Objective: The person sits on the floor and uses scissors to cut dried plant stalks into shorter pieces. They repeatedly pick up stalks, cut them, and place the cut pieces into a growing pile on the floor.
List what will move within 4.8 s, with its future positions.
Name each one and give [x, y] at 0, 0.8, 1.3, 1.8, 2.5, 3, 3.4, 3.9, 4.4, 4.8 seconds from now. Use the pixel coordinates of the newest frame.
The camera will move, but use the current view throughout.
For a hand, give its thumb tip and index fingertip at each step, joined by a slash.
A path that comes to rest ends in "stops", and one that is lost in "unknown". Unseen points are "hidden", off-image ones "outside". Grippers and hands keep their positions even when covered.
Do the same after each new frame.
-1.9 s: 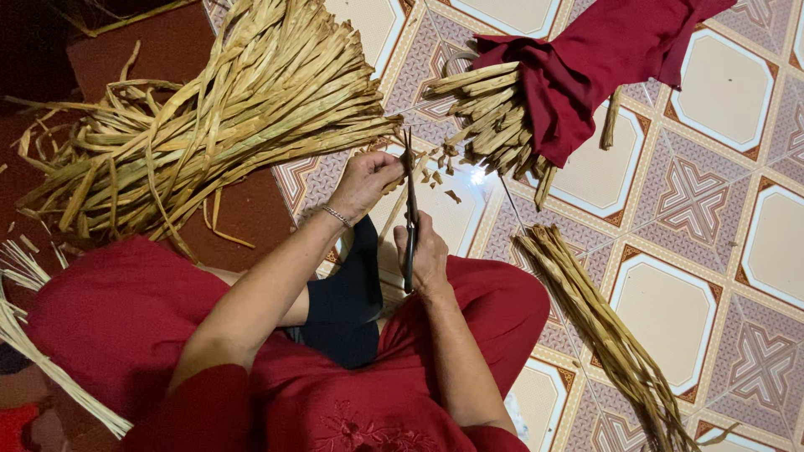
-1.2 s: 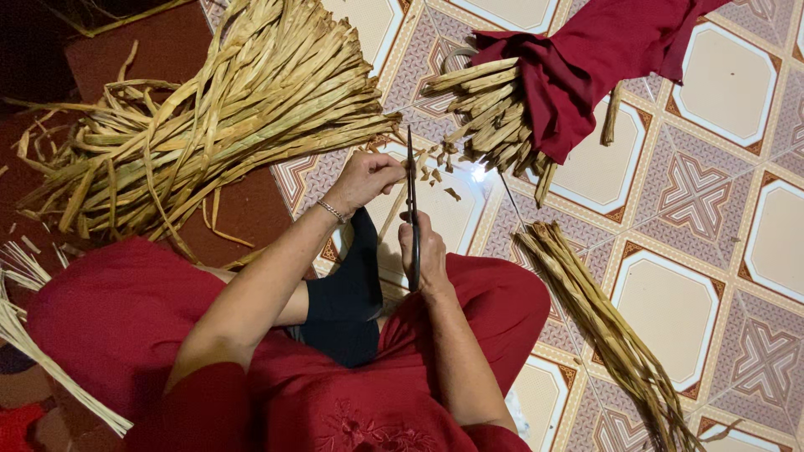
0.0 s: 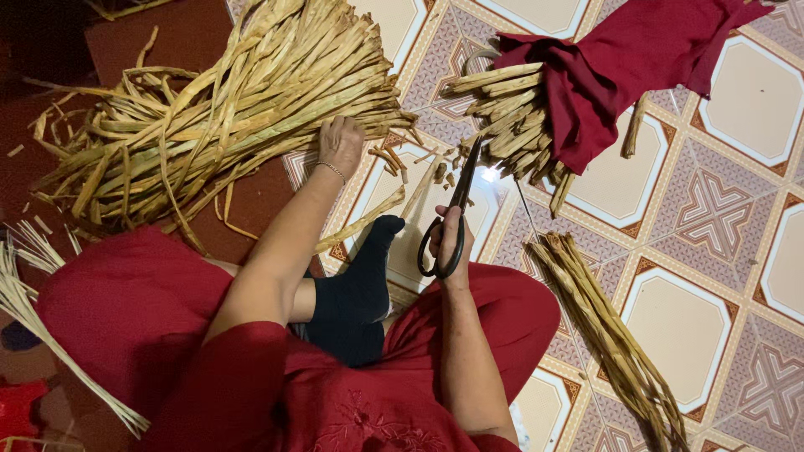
black scissors: [455, 213] [435, 208] [437, 210] [435, 214] [461, 216] [447, 212] [441, 211] [442, 212] [458, 211] [449, 212]
small bunch of dried stalks: [345, 230] [368, 170] [381, 182] [381, 183] [363, 208] [358, 164] [358, 183] [357, 192] [365, 188] [365, 188]
left hand: [355, 135]/[360, 134] [417, 156]/[415, 153] [431, 166]/[428, 168] [432, 165]/[431, 169] [380, 144]/[383, 142] [381, 145]/[379, 150] [393, 172]/[391, 176] [394, 180]/[392, 182] [371, 167]/[369, 166] [367, 143]/[363, 138]
right hand: [458, 210]/[438, 212] [432, 218]/[430, 202] [429, 220]/[441, 204] [426, 222]/[431, 217] [469, 210]/[444, 214] [450, 209]/[431, 215] [448, 209]/[429, 211] [444, 210]/[428, 216] [462, 207]/[438, 213] [453, 207]/[431, 213]

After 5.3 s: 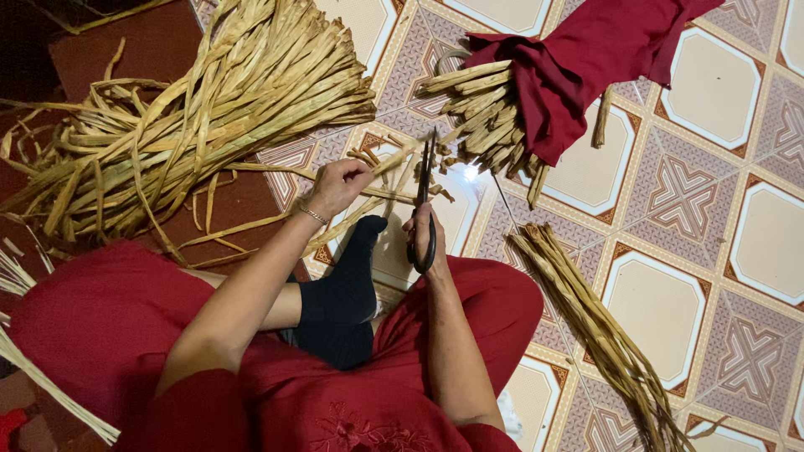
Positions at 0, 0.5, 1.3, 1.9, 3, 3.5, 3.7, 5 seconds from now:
small bunch of dried stalks: [337, 192] [332, 193] [319, 199] [317, 200] [314, 190] [308, 190] [308, 190] [311, 199]
left hand: [373, 174]/[371, 173] [367, 176]/[365, 177] [345, 173]/[345, 178] [303, 108]/[302, 97] [368, 178]/[361, 171] [365, 178]/[358, 169] [365, 178]/[358, 170] [313, 117]/[313, 115]
right hand: [428, 200]/[407, 217] [429, 201]/[409, 203] [443, 194]/[418, 205] [428, 200]/[410, 209] [434, 203]/[414, 195] [429, 204]/[413, 205] [427, 205]/[413, 211] [429, 200]/[412, 202]

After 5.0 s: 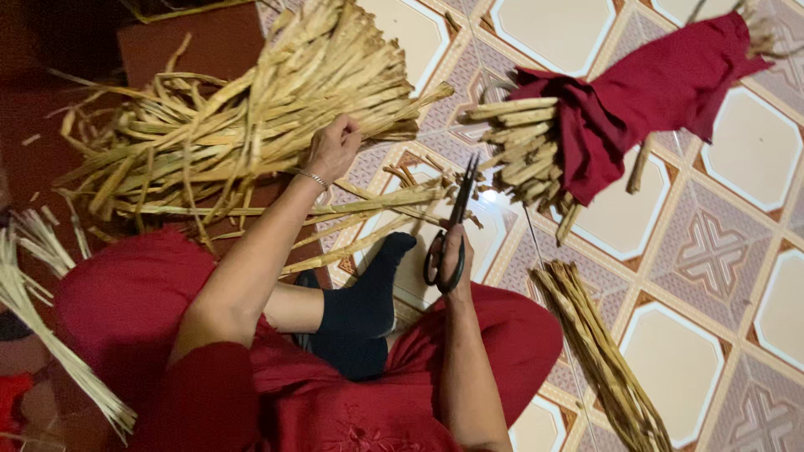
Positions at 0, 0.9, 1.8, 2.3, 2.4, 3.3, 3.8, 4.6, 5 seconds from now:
black scissors: [454, 229] [458, 229] [478, 231] [480, 234] [481, 235] [477, 227] [480, 253] stops
small bunch of dried stalks: [342, 210] [348, 209] [327, 207] [320, 202] [321, 208] [318, 222] [367, 246] [507, 244] [476, 242]
left hand: [356, 131]/[356, 129] [393, 201]/[388, 202] [372, 212]/[362, 188] [368, 212]/[367, 194] [371, 217]/[365, 200] [366, 225]/[355, 213] [425, 260]/[432, 235] [270, 164]/[259, 154] [441, 229]/[448, 187]
right hand: [459, 226]/[440, 225] [457, 231]/[443, 227] [460, 231]/[483, 231] [466, 247]/[495, 232] [466, 249]/[497, 232] [454, 248]/[478, 239] [440, 235]/[440, 217] [637, 263]/[623, 262] [600, 261]/[600, 236]

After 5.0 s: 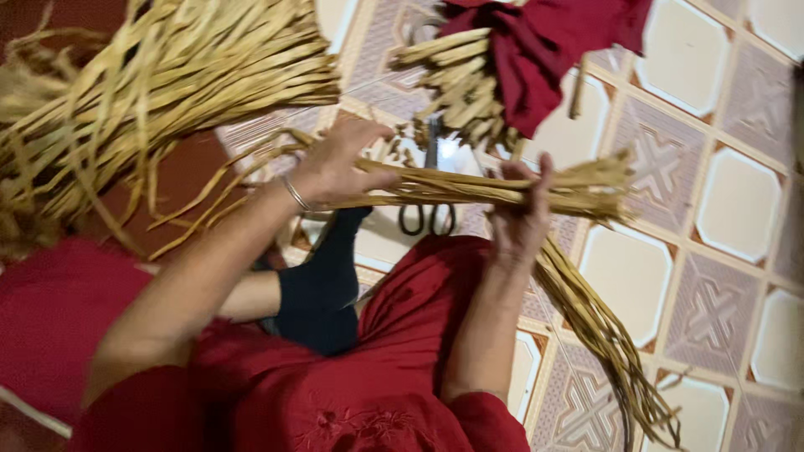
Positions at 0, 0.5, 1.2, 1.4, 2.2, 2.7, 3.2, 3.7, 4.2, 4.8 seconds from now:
black scissors: [428, 188] [428, 188] [428, 188] [428, 188] [428, 188] [428, 188] [428, 188] [428, 188] [424, 161] [431, 169]
small bunch of dried stalks: [427, 187] [406, 179] [403, 176] [403, 174] [403, 172] [446, 197] [446, 186] [291, 168] [177, 144] [209, 167]
left hand: [388, 181]/[388, 135] [462, 182]/[502, 139] [462, 188]/[506, 151] [470, 185]/[506, 148] [467, 217]/[496, 184] [360, 129]/[384, 132] [288, 11]/[308, 24] outside outside [220, 72]/[217, 67]
right hand: [547, 183]/[545, 159] [513, 186]/[543, 144] [688, 171]/[653, 86] [653, 169]/[590, 101] [536, 182]/[529, 174] [596, 246]/[581, 233] [605, 269]/[591, 254] [406, 248]/[410, 224] [398, 185]/[415, 167] [422, 188]/[450, 170]

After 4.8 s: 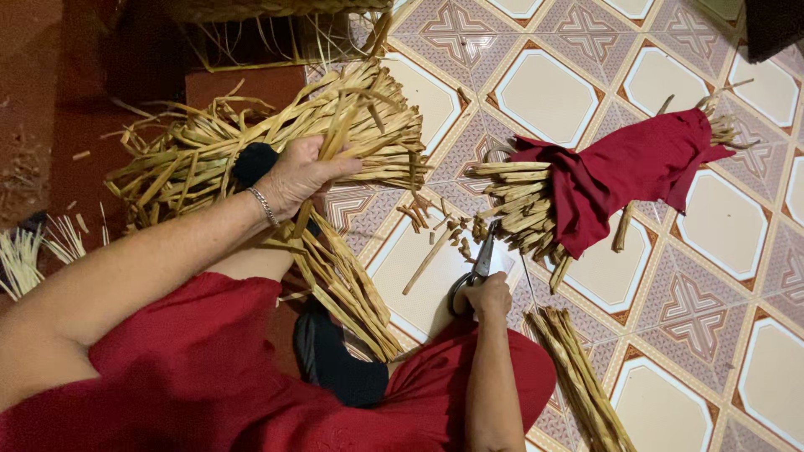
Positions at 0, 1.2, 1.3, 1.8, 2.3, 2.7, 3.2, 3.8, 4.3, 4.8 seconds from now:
black scissors: [477, 274] [416, 244] [415, 244] [411, 251] [423, 257] [408, 263] [431, 254] [431, 261] [435, 258] [403, 265]
left hand: [357, 165]/[354, 160] [366, 177]/[364, 175] [369, 183]/[367, 177] [367, 184]/[362, 173] [340, 157]/[351, 168] [336, 169]/[351, 177] [332, 184]/[346, 194] [330, 182]/[344, 191] [339, 204]/[347, 217] [337, 168]/[351, 185]
right hand: [467, 288]/[495, 279] [409, 260]/[420, 220] [407, 263]/[420, 221] [402, 267]/[403, 242] [438, 265]/[409, 241] [436, 270]/[392, 244] [453, 262]/[415, 239] [446, 277]/[417, 246] [446, 267]/[417, 249] [409, 274]/[396, 251]

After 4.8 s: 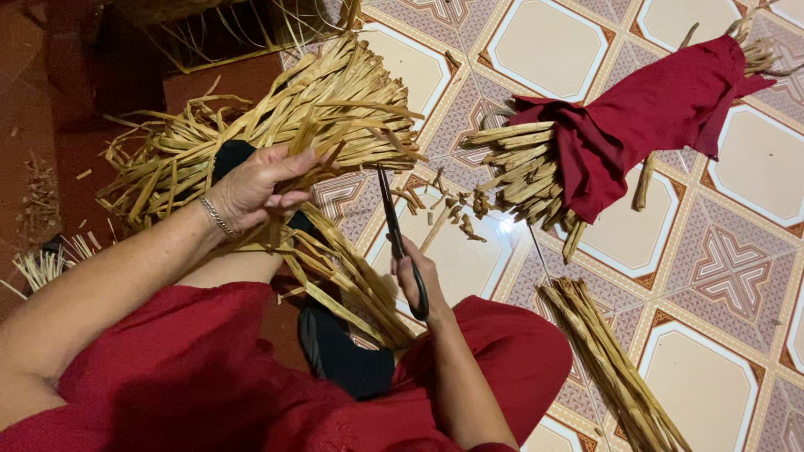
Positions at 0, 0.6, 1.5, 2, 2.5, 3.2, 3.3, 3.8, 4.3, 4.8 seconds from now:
black scissors: [400, 245] [418, 228] [425, 239] [428, 257] stops
small bunch of dried stalks: [299, 223] [309, 235] [315, 218] [370, 209] [462, 201] outside outside [628, 353] stops
left hand: [309, 152]/[329, 168] [327, 189]/[341, 203] [348, 160]/[354, 167] [401, 181]/[421, 148] [453, 203]/[455, 96] [351, 164]/[361, 128] [345, 162]/[357, 125] [278, 191]/[283, 162] [269, 194]/[276, 168] [294, 219]/[286, 184]
right hand: [405, 255]/[393, 231] [442, 230]/[400, 219] [417, 251]/[434, 231] [371, 232]/[389, 187] [500, 194]/[495, 189] outside outside outside [618, 375]/[599, 368] [436, 225]/[436, 235]

